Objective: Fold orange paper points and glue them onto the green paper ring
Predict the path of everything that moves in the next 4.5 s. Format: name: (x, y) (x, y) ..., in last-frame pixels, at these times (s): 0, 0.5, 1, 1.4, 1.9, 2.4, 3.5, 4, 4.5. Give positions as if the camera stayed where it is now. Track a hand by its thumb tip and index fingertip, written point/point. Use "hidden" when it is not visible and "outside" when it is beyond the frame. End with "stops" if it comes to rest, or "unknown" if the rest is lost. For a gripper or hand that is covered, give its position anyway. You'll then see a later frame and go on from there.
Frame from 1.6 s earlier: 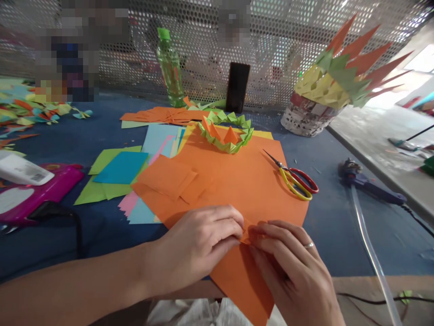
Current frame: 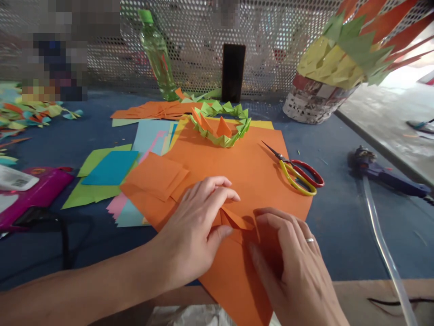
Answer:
folded orange paper point: (237, 221) (237, 224) (237, 219) (239, 221) (247, 242) (248, 253) (239, 248) stops
left hand: (221, 220)/(235, 205) (223, 219)/(238, 205) (220, 220)/(234, 202) (210, 226)/(235, 207) (225, 254)/(239, 256) (234, 296)/(243, 280) (228, 286)/(236, 296) (222, 283)/(232, 296) (222, 286)/(226, 294)
right hand: (258, 241)/(257, 225) (265, 242)/(251, 229) (255, 227)/(248, 225) (262, 233)/(246, 214) (257, 246)/(248, 233) (268, 282)/(243, 274) (250, 257)/(251, 265) (250, 257)/(252, 263) (250, 256)/(254, 267)

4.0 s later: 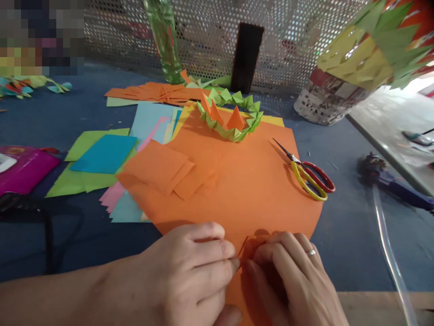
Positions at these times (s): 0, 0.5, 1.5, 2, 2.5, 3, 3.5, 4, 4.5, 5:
folded orange paper point: (249, 249) (248, 250) (248, 244) (250, 247) (250, 247) (247, 256) (254, 240) (256, 230) (274, 222) (291, 226)
left hand: (232, 293)/(240, 305) (233, 299)/(234, 303) (247, 304)/(239, 301) (242, 312)/(236, 307) (235, 322)/(240, 299) (228, 276)/(231, 286) (244, 244)/(264, 234) (266, 227)/(255, 226) (305, 242)/(266, 238) (327, 252)/(282, 235)
right hand: (256, 262)/(259, 269) (257, 260)/(261, 273) (264, 256)/(264, 249) (267, 256)/(261, 254) (256, 253)/(263, 254) (263, 250)/(263, 254) (272, 256)/(266, 259) (304, 278)/(294, 274) (287, 255)/(267, 224) (299, 253)/(262, 254)

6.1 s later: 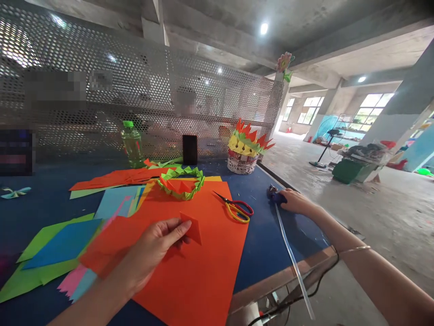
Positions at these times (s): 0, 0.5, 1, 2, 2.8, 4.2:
dark blue hot glue gun: (278, 197) (294, 184) (246, 231) (235, 243) stops
left hand: (194, 222)/(194, 233) (196, 224)/(194, 238) (192, 218)/(191, 229) (192, 223)/(183, 245) (191, 224)/(183, 246) (188, 221)/(180, 243)
right hand: (275, 200)/(276, 195) (286, 188)/(287, 186) (229, 247)/(236, 248) (219, 257)/(225, 255) (220, 258)/(230, 262) (222, 257)/(231, 264)

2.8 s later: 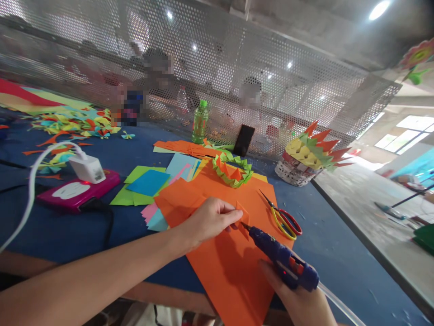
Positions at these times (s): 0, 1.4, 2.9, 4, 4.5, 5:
folded orange paper point: (241, 216) (240, 214) (237, 203) (239, 207) (242, 208) (236, 200)
dark blue hot glue gun: (283, 257) (286, 258) (341, 242) (358, 244) (341, 231) (345, 233)
left hand: (245, 213)/(232, 229) (244, 209)/(230, 225) (244, 199)/(235, 213) (247, 202)/(235, 212) (250, 203)/(238, 214) (243, 193)/(232, 208)
right hand: (263, 262)/(269, 270) (265, 261)/(271, 274) (324, 247)/(335, 244) (362, 239)/(362, 234) (355, 243)/(355, 235) (270, 197)/(270, 187)

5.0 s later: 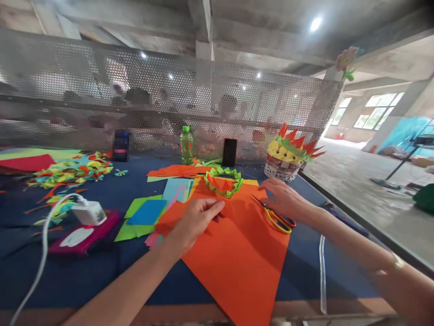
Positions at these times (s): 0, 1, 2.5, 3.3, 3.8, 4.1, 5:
folded orange paper point: (226, 209) (205, 191) (232, 258) (228, 264) (229, 264) (229, 265) (227, 274)
green paper ring with orange points: (223, 182) (235, 218) (244, 241) stops
left hand: (229, 202)/(224, 217) (203, 187)/(201, 203) (231, 254)/(236, 266) (224, 259)/(230, 272) (229, 258)/(230, 274) (229, 261)/(228, 276) (221, 279)/(230, 280)
right hand: (260, 199)/(258, 190) (233, 250)/(232, 254) (233, 282)/(231, 279) (233, 273)/(231, 275) stops

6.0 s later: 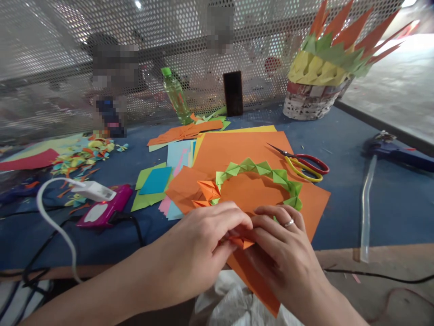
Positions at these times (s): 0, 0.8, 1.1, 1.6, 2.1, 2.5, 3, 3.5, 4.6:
folded orange paper point: (242, 241) (239, 237) (242, 233) (244, 236) (241, 240) (237, 244) (236, 240) (240, 259) (235, 250)
green paper ring with orange points: (256, 201) (252, 203) (252, 204) (251, 204) (249, 206) (247, 207) (248, 205) (250, 209) (242, 210)
left hand: (230, 239)/(252, 238) (238, 240)/(242, 230) (235, 228)/(238, 235) (235, 232)/(239, 239) (235, 242)/(239, 245) (234, 250)/(241, 248) (190, 260)/(218, 266) (189, 285)/(200, 301) (217, 269)/(223, 246)
right hand: (245, 238)/(242, 239) (244, 238)/(240, 239) (244, 238)/(245, 239) (244, 240)/(245, 239) (244, 244)/(241, 235) (243, 242)/(233, 240) (240, 240)/(234, 240) (258, 247)/(236, 229) (239, 247)/(231, 248)

